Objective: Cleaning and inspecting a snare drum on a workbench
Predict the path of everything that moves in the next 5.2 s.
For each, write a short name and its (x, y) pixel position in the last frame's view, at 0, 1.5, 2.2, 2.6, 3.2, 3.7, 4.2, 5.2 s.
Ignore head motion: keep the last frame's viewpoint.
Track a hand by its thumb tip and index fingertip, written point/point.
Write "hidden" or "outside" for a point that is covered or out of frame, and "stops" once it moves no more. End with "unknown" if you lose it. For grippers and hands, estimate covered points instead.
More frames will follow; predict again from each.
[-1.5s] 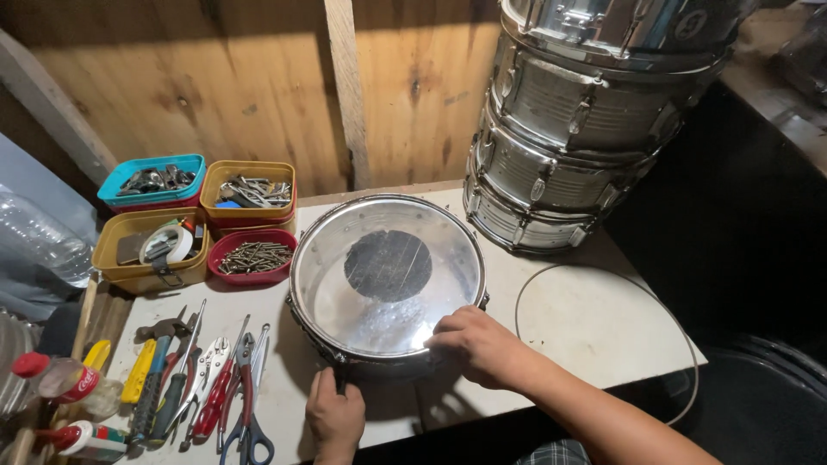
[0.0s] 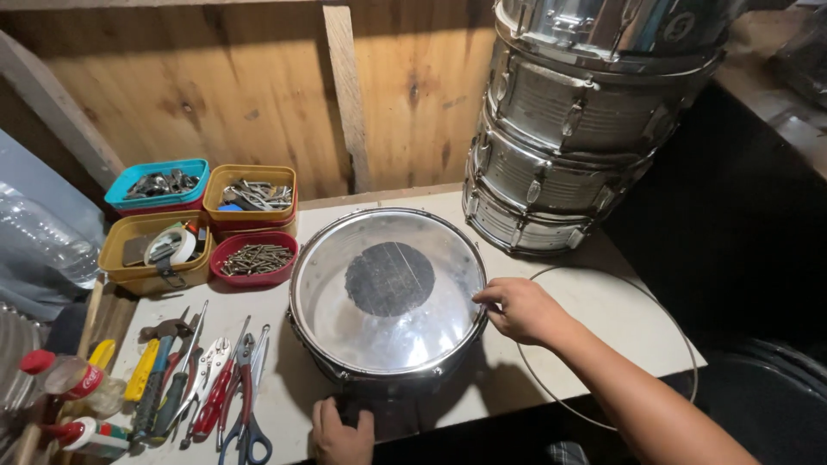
small metal drum key: (486, 305) (490, 301) (492, 303) (489, 283) (490, 295) hidden hidden hidden
left hand: (361, 412)/(342, 402) (348, 396)/(335, 410) (347, 399)/(335, 409) (347, 401)/(334, 411) (346, 401)/(334, 410) (346, 403)/(334, 410) (347, 401)/(335, 408) (291, 342)/(294, 325)
right hand: (488, 312)/(473, 300) (500, 318)/(485, 299) (495, 313)/(489, 304) (492, 287)/(483, 279) (482, 304)/(489, 295) (478, 303)/(477, 296) (469, 379)/(427, 365) (466, 377)/(425, 366)

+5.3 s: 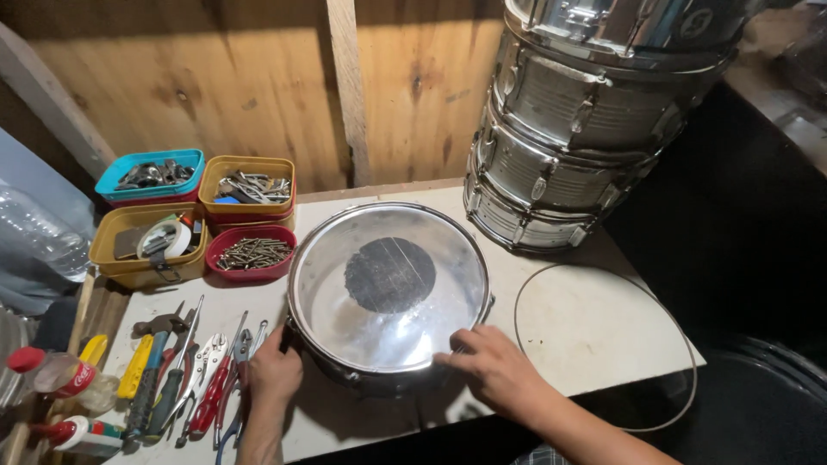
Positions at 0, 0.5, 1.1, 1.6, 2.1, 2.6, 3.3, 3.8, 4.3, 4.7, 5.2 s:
small metal drum key: hidden (484, 269) (487, 272) (490, 275) (491, 277) (491, 278) hidden hidden hidden hidden (498, 302)
left hand: (290, 348)/(291, 323) (358, 399)/(349, 391) (360, 401)/(350, 396) (359, 403)/(351, 398) (360, 401)/(351, 398) (360, 402)/(351, 398) (360, 401)/(351, 400) (364, 400)/(349, 397) (295, 359)/(280, 347) (301, 356)/(295, 342) (340, 398)/(333, 386)
right hand: (474, 365)/(437, 357) (482, 276)/(485, 265) (482, 273)/(502, 284) (494, 291)/(485, 266) (489, 267)/(493, 268) (483, 288)/(502, 283) (479, 336)/(450, 331) (459, 351)/(446, 348) (485, 344)/(443, 344) (456, 333)/(476, 344) (483, 300)/(507, 301)

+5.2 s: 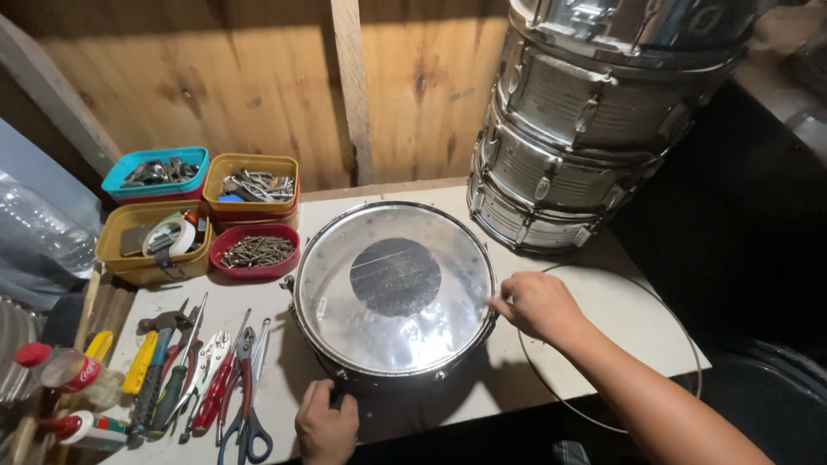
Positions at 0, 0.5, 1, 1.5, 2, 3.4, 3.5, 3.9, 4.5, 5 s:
small metal drum key: (501, 302) (497, 307) (496, 293) (499, 306) (501, 301) hidden hidden (493, 288) (496, 293) (498, 298)
right hand: (486, 300)/(510, 302) (501, 315)/(500, 307) (489, 298)/(498, 292) (501, 319)/(499, 309) (514, 313)/(492, 303) (511, 327)/(493, 313) (511, 325)/(497, 314) (486, 291)/(491, 288) (505, 320)/(494, 310) (489, 300)/(495, 301)

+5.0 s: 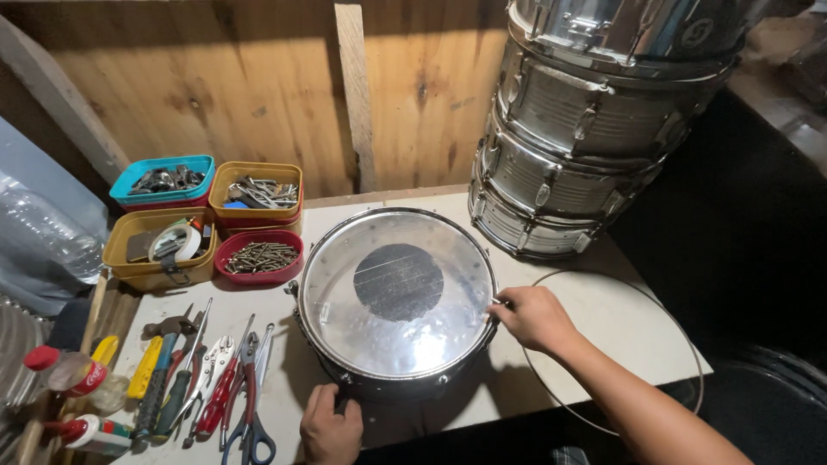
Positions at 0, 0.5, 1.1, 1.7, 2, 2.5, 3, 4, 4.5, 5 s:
small metal drum key: (499, 302) hidden hidden (481, 306) (482, 298) (482, 286) (483, 296) (484, 305) (484, 309) hidden
left hand: (345, 403)/(340, 392) (345, 407)/(342, 397) (423, 407)/(411, 391) (358, 411)/(351, 402) (324, 393)/(307, 380) (312, 372)/(306, 369) (337, 386)/(318, 376) (331, 388)/(320, 375) (331, 388)/(321, 376) (327, 381)/(304, 367)
right hand: (491, 304)/(497, 305) (481, 375)/(472, 373) (499, 287)/(495, 290) (482, 306)/(476, 301) (479, 309)/(471, 304) (481, 286)/(479, 289) (477, 302)/(483, 294) (484, 292)/(478, 288) (485, 316)/(477, 301) (477, 286)/(485, 295)

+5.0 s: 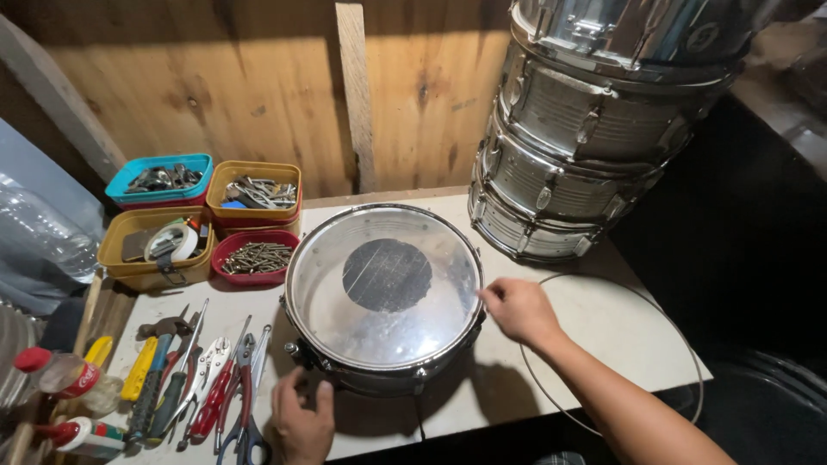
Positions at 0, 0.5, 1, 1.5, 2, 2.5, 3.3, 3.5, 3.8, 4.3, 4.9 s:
left hand: (324, 384)/(301, 369) (305, 366)/(287, 354) (300, 364)/(285, 346) (313, 373)/(293, 355) (406, 417)/(389, 401) stops
right hand: (477, 289)/(485, 298) (430, 368)/(418, 359) (448, 373)/(408, 373) (454, 365)/(423, 360) (494, 287)/(496, 280) (491, 318)/(512, 301) (513, 320)/(496, 295) (496, 310)/(511, 301) (498, 276)/(522, 304) (504, 319)/(497, 288) (493, 285)/(520, 313)

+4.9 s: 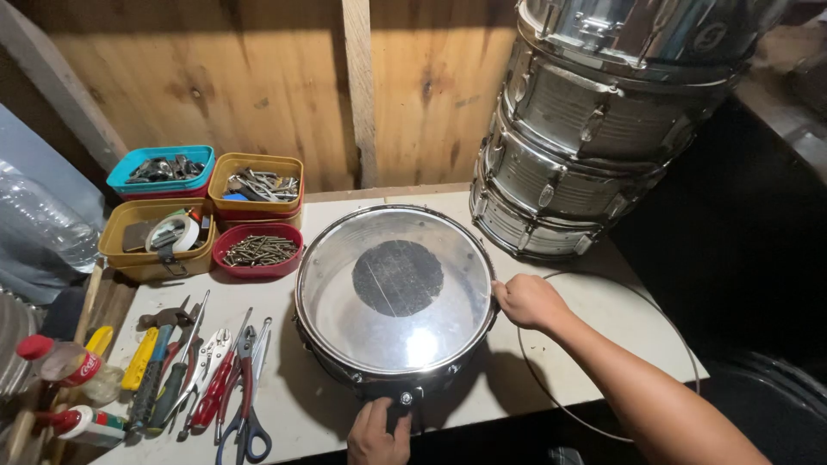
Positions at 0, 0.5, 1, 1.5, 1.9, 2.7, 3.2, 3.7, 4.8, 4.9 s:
snare drum with clear head and black dot: (395, 297) (395, 297) (389, 289) (393, 223) (394, 220) (394, 241) (395, 302) (402, 315) (402, 294) (402, 294)
small metal drum key: (505, 283) (506, 273) (528, 394) (511, 389) (499, 385) (499, 389) (507, 384) (514, 354) (486, 335) (488, 334)
left hand: (406, 414)/(392, 401) (410, 411)/(388, 413) (400, 348)/(375, 339) (401, 201)/(379, 218) (402, 187)/(379, 204) (399, 238)/(384, 244) (407, 338)/(384, 336) (444, 420)/(423, 421) (449, 400)/(426, 407) (447, 404)/(424, 407)
right hand: (494, 281)/(521, 309) (510, 255)/(519, 274) (529, 379)/(526, 389) (488, 376)/(490, 386) (496, 369)/(499, 383) (495, 372)/(499, 384) (505, 370)/(506, 375) (520, 361)/(508, 348) (520, 353)/(480, 349) (522, 352)/(482, 352)

